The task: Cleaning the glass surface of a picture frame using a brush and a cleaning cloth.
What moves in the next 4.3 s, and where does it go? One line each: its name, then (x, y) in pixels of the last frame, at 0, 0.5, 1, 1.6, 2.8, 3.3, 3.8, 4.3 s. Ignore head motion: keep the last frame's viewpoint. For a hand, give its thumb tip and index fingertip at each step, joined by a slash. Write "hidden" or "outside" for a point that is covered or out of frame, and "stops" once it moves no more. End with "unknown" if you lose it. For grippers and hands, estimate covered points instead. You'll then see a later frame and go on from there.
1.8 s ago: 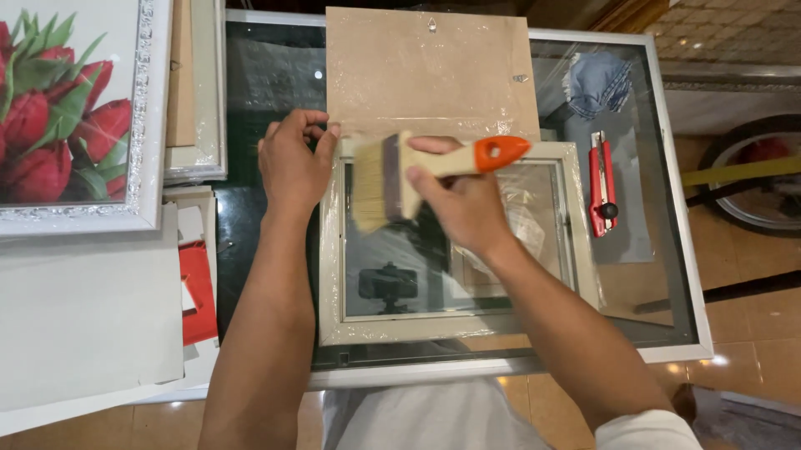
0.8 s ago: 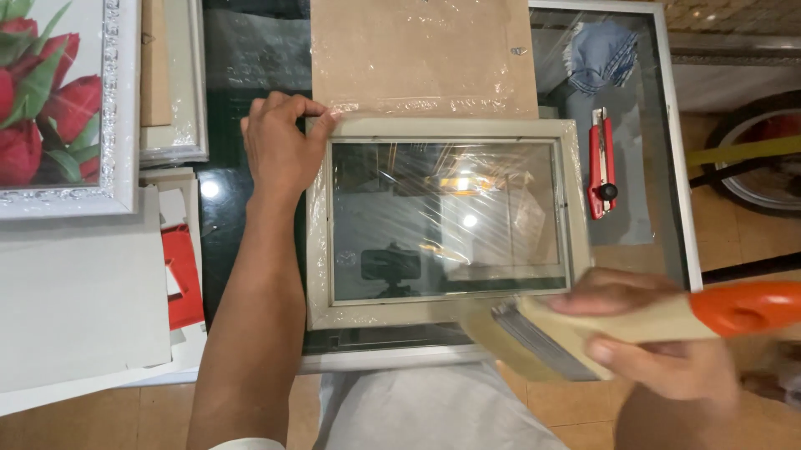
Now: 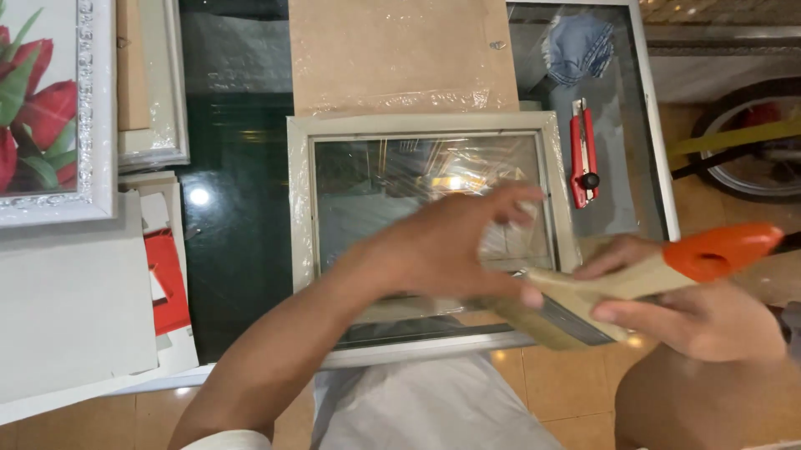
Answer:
wide paintbrush with orange-tipped handle: (607, 290) (552, 194) (504, 237) (489, 238) (423, 92) (481, 137) (373, 144) (449, 205)
left hand: (527, 309)/(541, 197) (546, 226)/(540, 198) (497, 271)/(493, 243) (478, 279)/(475, 255) (443, 127)/(439, 68) (491, 148)/(494, 119) (421, 160)/(414, 127) (461, 221)/(466, 199)
right hand: (608, 317)/(581, 288) (672, 272)/(618, 205) (598, 275)/(589, 210) (574, 279)/(579, 210) (564, 263)/(576, 212) (565, 277)/(577, 213) (580, 277)/(597, 207) (570, 261)/(583, 208)

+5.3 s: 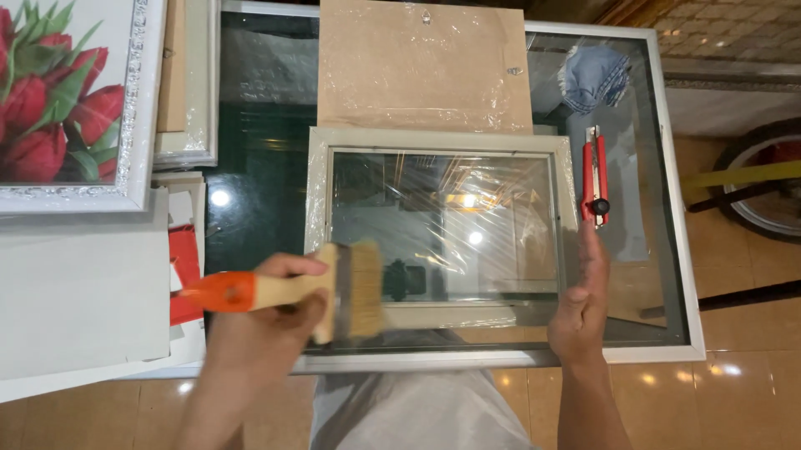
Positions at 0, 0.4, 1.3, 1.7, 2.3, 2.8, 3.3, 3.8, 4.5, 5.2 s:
wide paintbrush with orange-tipped handle: (304, 291) (320, 305) (434, 241) (481, 165) (551, 106) (575, 90) (437, 149) (398, 230) (359, 319) (575, 249)
left hand: (324, 306)/(323, 278) (333, 324)/(340, 301) (439, 261)/(433, 249) (487, 196)/(489, 183) (566, 127)/(561, 115) (575, 98)/(591, 85) (445, 158)/(449, 140) (410, 263)/(415, 221) (330, 133)/(323, 135) (328, 128)/(319, 135)
right hand: (580, 286)/(587, 228) (508, 360)/(475, 323) (401, 371)/(404, 359) (422, 393)/(426, 384) (447, 375)/(454, 379) (447, 373)/(455, 379) (442, 365)/(458, 375) (419, 281)/(435, 188) (372, 324)/(342, 296) (570, 262)/(557, 216)

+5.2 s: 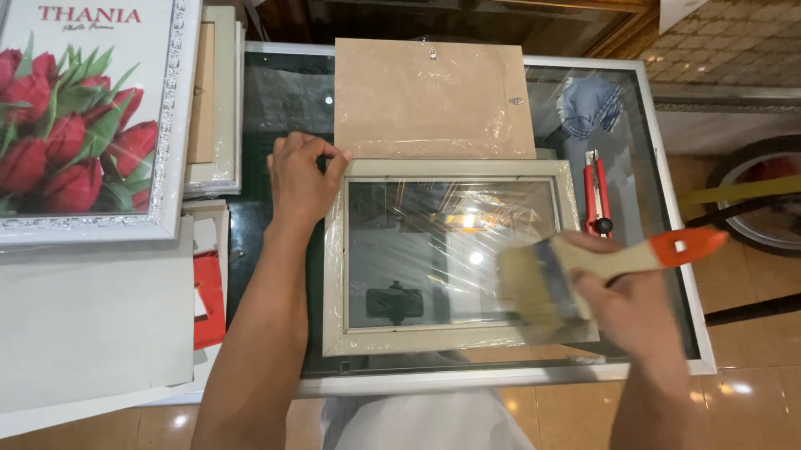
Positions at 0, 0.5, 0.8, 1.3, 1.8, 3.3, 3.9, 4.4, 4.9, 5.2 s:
wide paintbrush with orange-tipped handle: (588, 269) (417, 252) (639, 204) (522, 175) (595, 204) (426, 233) (677, 223) (670, 215) (657, 201) (657, 201)
blue frayed denim cloth: (589, 105) (589, 105) (589, 105) (589, 105) (589, 105) (589, 105) (589, 105) (588, 97) (474, 236) (435, 238)
left hand: (345, 156)/(336, 163) (349, 160)/(337, 165) (348, 157)/(336, 164) (348, 154)/(335, 165) (344, 151)/(332, 167) (336, 152)/(333, 156) (336, 148)/(333, 143) (335, 142)/(327, 134) (460, 249)/(447, 189) (435, 216)/(432, 201)
right hand: (584, 281)/(568, 238) (397, 260)/(391, 220) (611, 213)/(615, 177) (502, 179)/(510, 148) (571, 212)/(563, 182) (434, 252)/(400, 224) (695, 216)/(696, 195) (582, 118)/(604, 77) (477, 213)/(468, 191) (437, 257)/(442, 178)

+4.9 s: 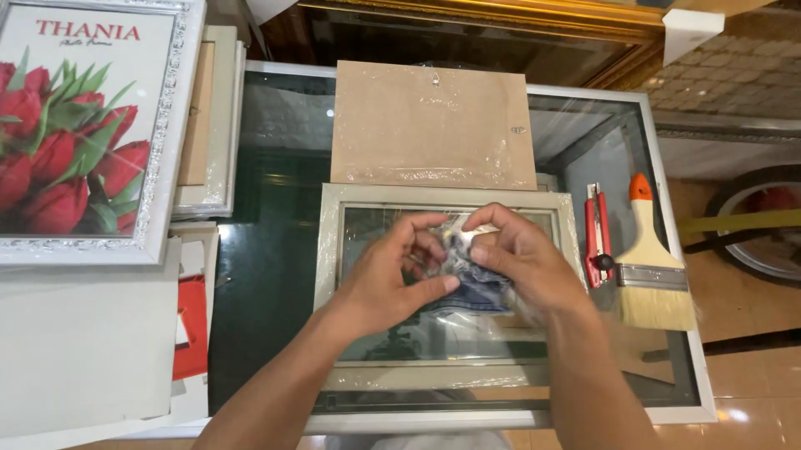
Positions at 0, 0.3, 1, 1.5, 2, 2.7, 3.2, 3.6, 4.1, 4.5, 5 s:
blue frayed denim cloth: (468, 273) (427, 272) (468, 266) (464, 262) (479, 288) (453, 272) (472, 279) (473, 263) (482, 266) (462, 255) (458, 259)
left hand: (453, 287)/(442, 224) (428, 251)/(426, 235) (460, 264)/(451, 240) (438, 254)/(446, 234) (444, 267)/(441, 280) (449, 255)/(437, 224) (439, 256)/(454, 261) (452, 260)/(451, 241) (437, 288)/(460, 260) (445, 257)/(440, 226) (451, 262)/(448, 232)
right hand: (472, 250)/(463, 225) (430, 294)/(438, 211) (471, 260)/(473, 227) (490, 265)/(487, 248) (505, 279)/(496, 282) (514, 279)/(465, 230) (492, 269)/(498, 257) (527, 259)/(480, 209) (495, 269)/(493, 260) (483, 252)/(472, 210) (470, 264)/(464, 231)

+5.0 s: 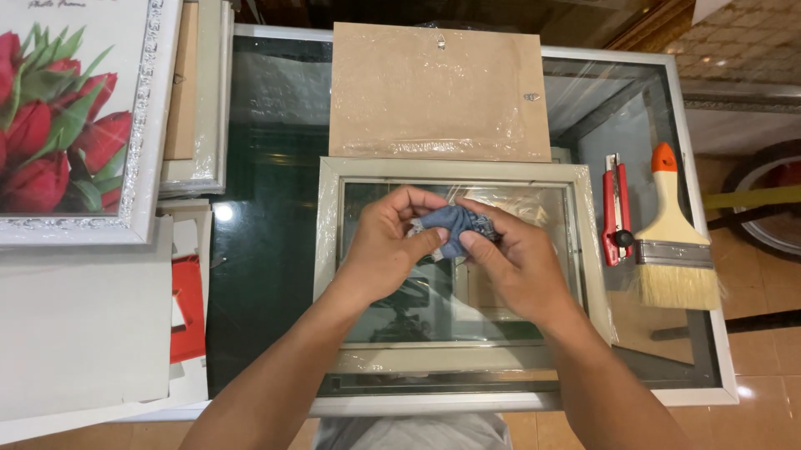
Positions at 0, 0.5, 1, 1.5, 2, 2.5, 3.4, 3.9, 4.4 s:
blue frayed denim cloth: (452, 230) (599, 172) (532, 197) (388, 196) (506, 213) (474, 235) (353, 203) (581, 302) (383, 277)
left hand: (448, 235)/(444, 204) (325, 140)/(320, 144) (340, 145)/(326, 157) (346, 145)/(325, 157) (349, 143)/(327, 158) (349, 144)/(325, 158) (346, 138)/(323, 155) (348, 140)/(328, 158) (355, 148)/(329, 158)
right hand: (467, 237)/(461, 202) (616, 174)/(620, 187) (516, 205)/(542, 201) (390, 218)/(402, 198) (489, 226)/(518, 224) (466, 255)/(488, 236) (378, 217)/(357, 198) (579, 319)/(603, 301) (383, 303)/(395, 278)

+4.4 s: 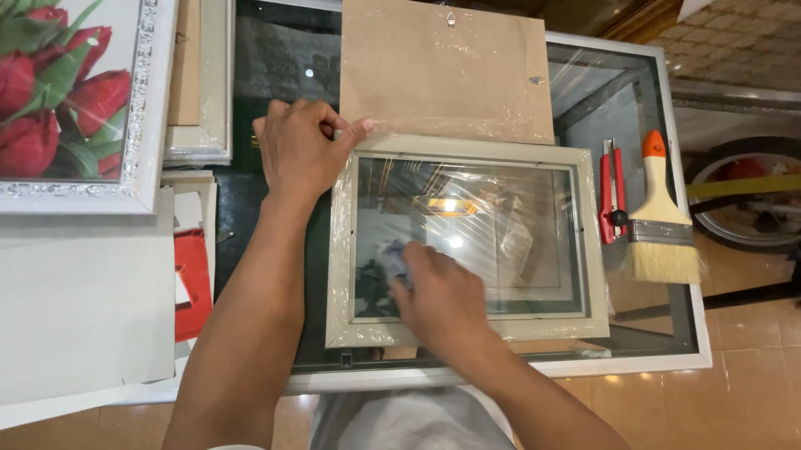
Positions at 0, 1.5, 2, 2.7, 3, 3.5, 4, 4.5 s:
blue frayed denim cloth: (397, 262) (366, 184) (375, 181) (556, 237) (562, 293) (393, 274) (456, 249) (551, 224)
right hand: (397, 289)/(409, 263) (383, 206)/(365, 184) (386, 198)/(391, 183) (566, 265)/(560, 231) (569, 311)/(565, 291) (385, 298)/(407, 276) (451, 269)/(464, 245) (540, 240)/(557, 227)

